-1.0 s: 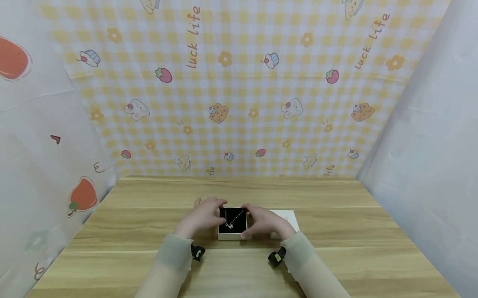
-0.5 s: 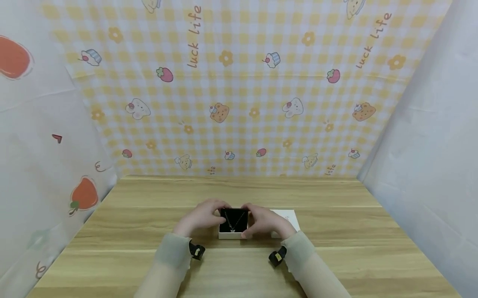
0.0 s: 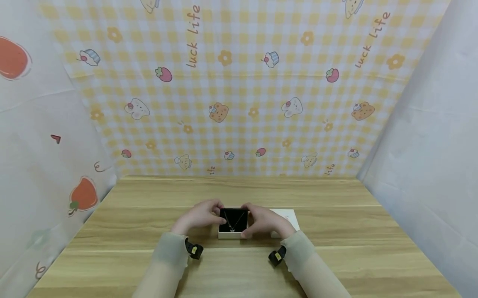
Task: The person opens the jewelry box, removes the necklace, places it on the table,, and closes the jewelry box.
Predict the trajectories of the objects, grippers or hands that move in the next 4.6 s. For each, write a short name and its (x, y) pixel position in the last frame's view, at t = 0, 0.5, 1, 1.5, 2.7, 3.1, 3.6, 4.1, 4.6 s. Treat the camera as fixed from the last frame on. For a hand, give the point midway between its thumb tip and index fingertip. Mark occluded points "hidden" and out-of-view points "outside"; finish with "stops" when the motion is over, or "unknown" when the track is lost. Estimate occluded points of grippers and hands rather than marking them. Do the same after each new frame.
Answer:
black foam jewelry insert: (233, 220) (233, 220) (234, 220) (234, 219) (234, 207) (234, 203) (236, 200) (240, 202) (245, 208)
silver butterfly necklace: (232, 228) (232, 228) (232, 228) (232, 227) (233, 213) (233, 209) (235, 206) (239, 209) (243, 215)
left hand: (222, 218) (222, 223) (224, 222) (224, 220) (223, 209) (224, 203) (225, 197) (230, 200) (235, 205)

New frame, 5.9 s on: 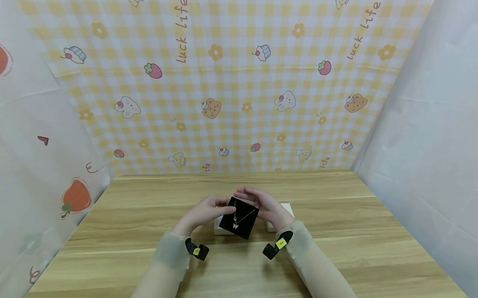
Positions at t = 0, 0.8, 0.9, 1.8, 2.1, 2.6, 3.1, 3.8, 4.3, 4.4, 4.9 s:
right hand: (239, 190) (240, 190) (240, 190) (241, 189) (240, 189) (241, 189) (241, 188) (242, 188) (245, 184) (246, 183) (248, 182)

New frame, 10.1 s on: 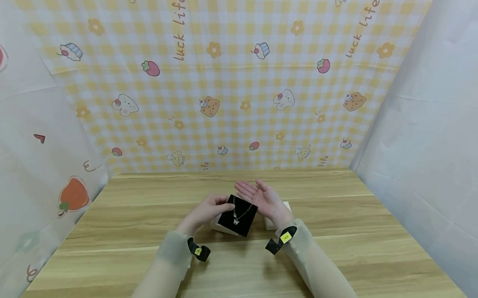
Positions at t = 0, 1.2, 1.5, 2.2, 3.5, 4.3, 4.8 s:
black foam jewelry insert: (238, 215) (236, 218) (235, 218) (242, 215) (244, 219) (246, 224) (245, 223)
silver butterfly necklace: (237, 219) (238, 220) (237, 218) (245, 214) (249, 216) (251, 220) (250, 220)
left hand: (229, 210) (224, 214) (223, 213) (228, 210) (233, 215) (237, 218) (237, 219)
right hand: (246, 181) (251, 178) (252, 178) (261, 170) (255, 172) (261, 169) (261, 170)

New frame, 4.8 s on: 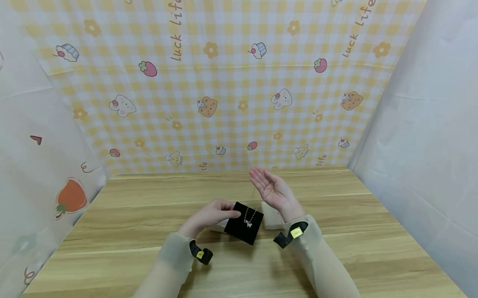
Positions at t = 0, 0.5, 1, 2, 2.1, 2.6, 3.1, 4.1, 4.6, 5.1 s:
silver butterfly necklace: (249, 220) (249, 219) (248, 218) (249, 213) (250, 212) (253, 208) (255, 204) (259, 189) (259, 194) (257, 195)
left hand: (235, 219) (233, 218) (233, 217) (232, 218) (232, 217) (229, 216) (229, 217) (228, 216) (227, 216) (224, 213)
right hand: (259, 170) (258, 169) (259, 170) (262, 165) (261, 164) (261, 161) (263, 158) stops

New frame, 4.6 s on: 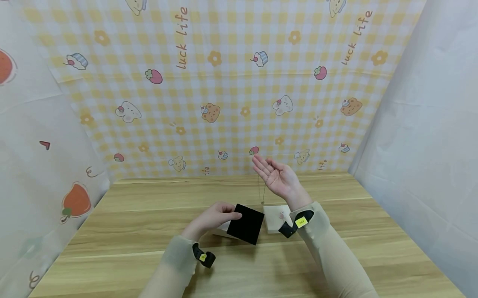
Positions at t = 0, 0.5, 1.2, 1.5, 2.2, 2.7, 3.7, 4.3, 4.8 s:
black foam jewelry insert: (245, 223) (242, 221) (229, 209) (228, 209) (229, 218) (228, 219) (227, 212) stops
silver butterfly necklace: (262, 197) (260, 198) (256, 208) (256, 211) (254, 213) stops
left hand: (231, 219) (227, 216) (220, 205) (217, 206) (222, 213) (222, 214) (219, 207) stops
right hand: (268, 159) (266, 161) (262, 173) (261, 178) (260, 179) (260, 179) (256, 184) stops

